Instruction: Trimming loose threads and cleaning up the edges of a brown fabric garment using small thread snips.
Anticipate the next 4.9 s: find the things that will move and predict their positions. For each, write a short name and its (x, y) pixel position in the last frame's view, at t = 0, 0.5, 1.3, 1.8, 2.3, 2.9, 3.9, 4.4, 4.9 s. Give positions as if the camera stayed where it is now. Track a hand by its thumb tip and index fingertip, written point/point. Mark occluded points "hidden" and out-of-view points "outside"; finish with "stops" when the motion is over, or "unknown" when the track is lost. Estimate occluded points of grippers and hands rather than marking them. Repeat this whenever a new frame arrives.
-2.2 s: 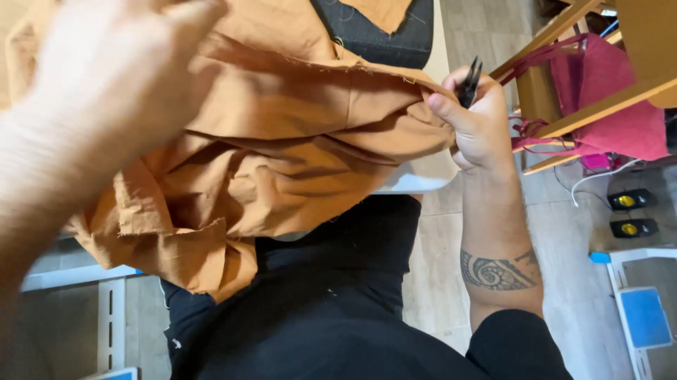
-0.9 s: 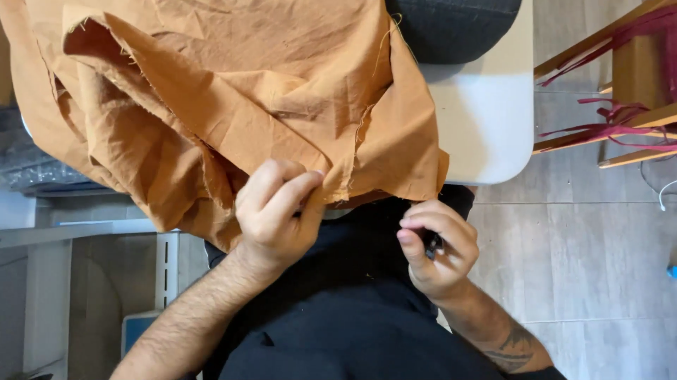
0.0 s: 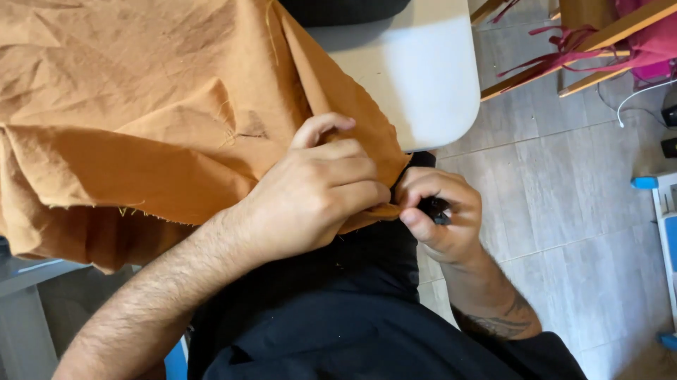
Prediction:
orange-brown fabric garment: (185, 116) (241, 112) (271, 115) (275, 115) (266, 116) stops
black thread snips: (435, 209) (443, 186) (422, 190) (422, 187) (419, 187) (419, 186) (413, 184) stops
left hand: (384, 192)/(382, 199) (404, 177)/(398, 177) (397, 167)/(390, 168) (399, 167)/(392, 168) (395, 165)/(387, 168) (396, 163)/(388, 167) (398, 170)/(391, 172) (396, 169)/(390, 170) (392, 168)/(390, 168)
right hand: (400, 211)/(405, 213) (423, 193)/(430, 166) (405, 186)/(418, 165) stops

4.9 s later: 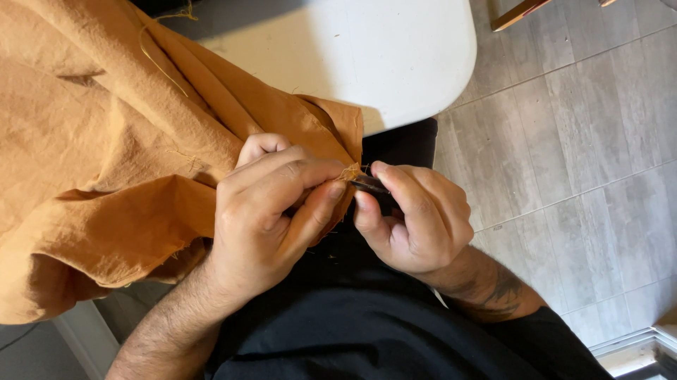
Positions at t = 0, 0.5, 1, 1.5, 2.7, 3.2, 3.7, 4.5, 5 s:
black thread snips: (378, 191) (378, 188) (377, 181) (375, 186) (366, 193) (368, 194) (392, 184) (368, 197) (386, 195)
left hand: (340, 178)/(341, 177) (342, 179)/(343, 178) (334, 175)/(334, 175) (333, 177)/(336, 175) (322, 183)/(329, 189) (328, 183)/(334, 191) (331, 190)/(335, 196) (325, 191)/(331, 201) (323, 186)/(329, 191)
right hand: (363, 193)/(379, 166) (364, 188)/(381, 163) (365, 187)/(378, 145) (361, 191)/(373, 151) (354, 203)/(360, 160) (353, 202)/(361, 161) (369, 191)/(377, 149) (346, 209)/(360, 170) (349, 212)/(370, 184)

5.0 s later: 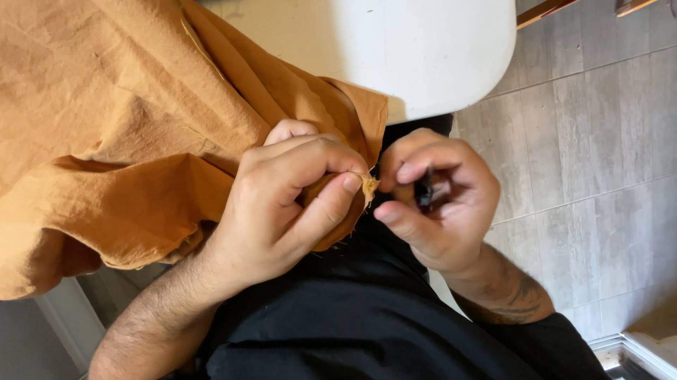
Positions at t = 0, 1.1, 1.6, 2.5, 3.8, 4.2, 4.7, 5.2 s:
orange-brown fabric garment: (164, 131) (141, 138) (135, 138) (145, 129) (165, 127) (168, 128) (168, 130) (177, 126)
black thread snips: (423, 190) (410, 181) (403, 175) (394, 160) (372, 230) (370, 228) (419, 211) (400, 189)
left hand: (359, 175)/(362, 181) (339, 164)/(340, 170) (307, 168)/(325, 173) (347, 185)/(349, 197) (347, 217)/(348, 207) (349, 218)/(349, 208) (358, 217)/(348, 220) (337, 242)/(346, 252)
right hand: (382, 205)/(404, 177) (357, 182)/(392, 160) (362, 175)/(365, 173) (361, 176)/(365, 183) (384, 227)/(351, 241) (382, 231)/(351, 237) (377, 210)/(374, 214) (365, 208)/(365, 213)

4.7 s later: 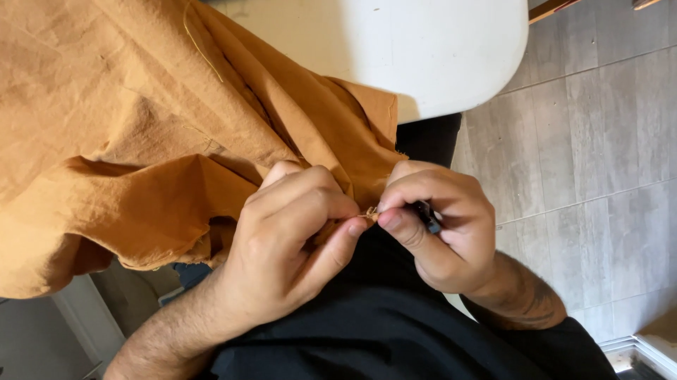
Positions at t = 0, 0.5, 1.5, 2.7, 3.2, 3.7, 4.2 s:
orange-brown fabric garment: (175, 135) (183, 131) (179, 117) (191, 122) (198, 121) stops
black thread snips: (425, 215) (405, 194) (410, 275) (382, 249) (396, 251) (391, 253) (389, 254)
left hand: (362, 222)/(353, 224) (341, 248)/(350, 257) (360, 264)/(361, 273) (358, 248)/(358, 248) (359, 240)/(359, 245) (367, 242)/(370, 241) (364, 245)/(370, 244)
right hand: (382, 214)/(379, 218) (370, 213)/(370, 218) (399, 283)/(407, 238) (391, 231)/(403, 228) (397, 250)/(413, 217) (389, 249)/(404, 224) (385, 255)/(401, 222)

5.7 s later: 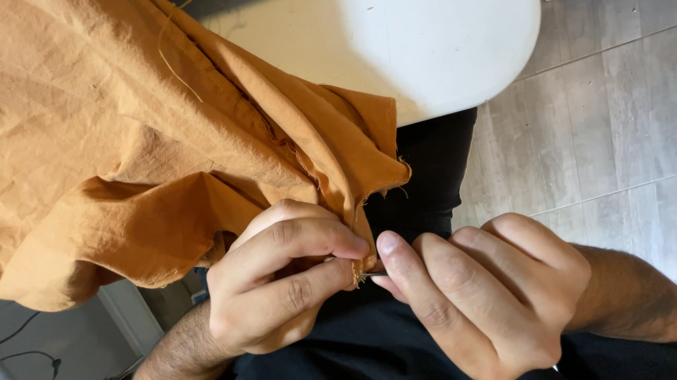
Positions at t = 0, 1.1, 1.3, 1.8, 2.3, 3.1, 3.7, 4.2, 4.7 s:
orange-brown fabric garment: (173, 147) (172, 149) (174, 149) (172, 149) (164, 151) (155, 154) (148, 157) (117, 168) (130, 164)
black thread snips: (379, 274) (381, 277) (380, 278) (374, 279) (383, 282) (484, 207) (471, 172) (469, 211) (402, 248)
left hand: (352, 270)/(364, 262) (353, 270)/(362, 267) (353, 275)/(363, 267) (354, 274)/(364, 271) (334, 272)/(343, 265) (320, 259)/(332, 253) (341, 239)/(334, 241) (315, 289)/(338, 268) (339, 279)/(350, 262)
right hand: (374, 273)/(386, 238) (376, 276)/(389, 238) (372, 275)/(389, 238) (368, 272)/(385, 244) (378, 284)/(391, 239) (400, 226)/(452, 216) (394, 184)/(444, 178) (417, 216)/(430, 171) (386, 252)/(410, 220)

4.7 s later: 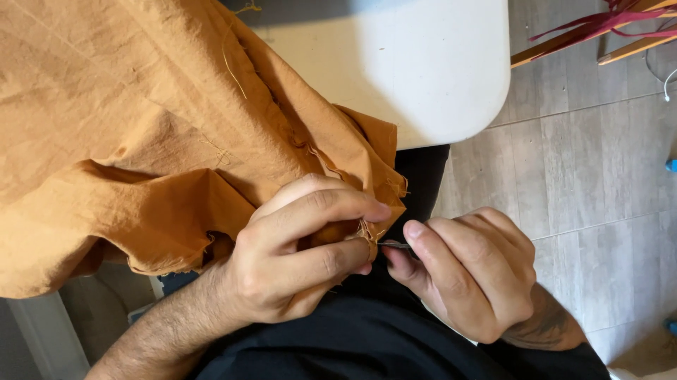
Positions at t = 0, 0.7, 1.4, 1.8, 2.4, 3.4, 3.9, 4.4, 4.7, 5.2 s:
orange-brown fabric garment: (187, 140) (186, 140) (181, 142) (168, 144) (168, 145) (169, 141) (166, 145) (164, 144) stops
black thread snips: (404, 248) (400, 247) (391, 251) (389, 251) (385, 248) (442, 225) (416, 194) (386, 249) (381, 249) (377, 248)
left hand: (367, 262)/(367, 253) (366, 267)/(369, 261) (362, 276)/(368, 265) (358, 282)/(366, 264) (355, 282)/(359, 267) (337, 260)/(317, 248) (341, 291)/(332, 278) (344, 290)/(342, 266) (340, 289)/(342, 265) (338, 289)/(338, 265)
right hand: (389, 252)/(413, 224) (394, 255)/(411, 229) (386, 257)/(406, 237) (387, 258)/(405, 242) (375, 257)/(396, 229) (384, 213)/(421, 215) (374, 203)/(393, 193) (370, 258)/(386, 216) (364, 258)/(382, 217) (374, 255)/(384, 220)

